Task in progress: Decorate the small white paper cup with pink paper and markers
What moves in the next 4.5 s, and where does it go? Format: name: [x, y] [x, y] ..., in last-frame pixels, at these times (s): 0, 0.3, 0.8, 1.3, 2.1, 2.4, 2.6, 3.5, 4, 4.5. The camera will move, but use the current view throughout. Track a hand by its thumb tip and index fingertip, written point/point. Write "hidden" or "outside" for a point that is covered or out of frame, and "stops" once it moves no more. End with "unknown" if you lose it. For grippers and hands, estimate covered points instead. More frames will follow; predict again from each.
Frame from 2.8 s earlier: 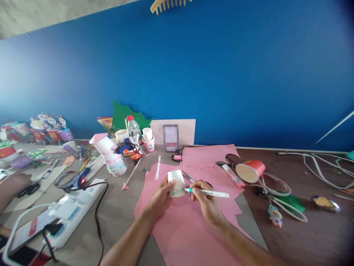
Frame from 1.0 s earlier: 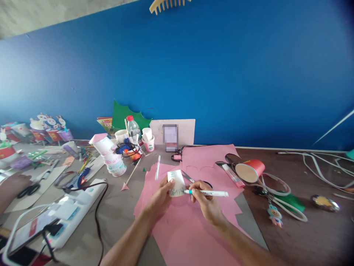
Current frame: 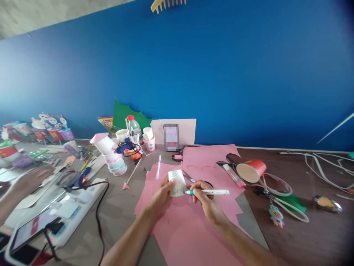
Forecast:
white marker with teal tip: [207, 192] [207, 192] [205, 194] [206, 193] [208, 189] [207, 190] [207, 189] [212, 185] [201, 200] [197, 201]
left hand: [178, 179]/[181, 177] [178, 179]/[181, 178] [176, 179]/[180, 179] [177, 179]/[181, 178] [177, 179]/[180, 176] [177, 179]/[180, 175] [176, 179]/[179, 176] [175, 178]/[177, 177] [171, 174]/[177, 174] [168, 172]/[176, 174]
right hand: [194, 188]/[193, 194] [193, 189]/[193, 194] [190, 190]/[190, 195] [192, 189]/[192, 195] [194, 186]/[194, 191] [194, 186]/[193, 191] [194, 185]/[194, 191] [201, 175]/[197, 176] [190, 191]/[187, 181] [188, 195]/[184, 184]

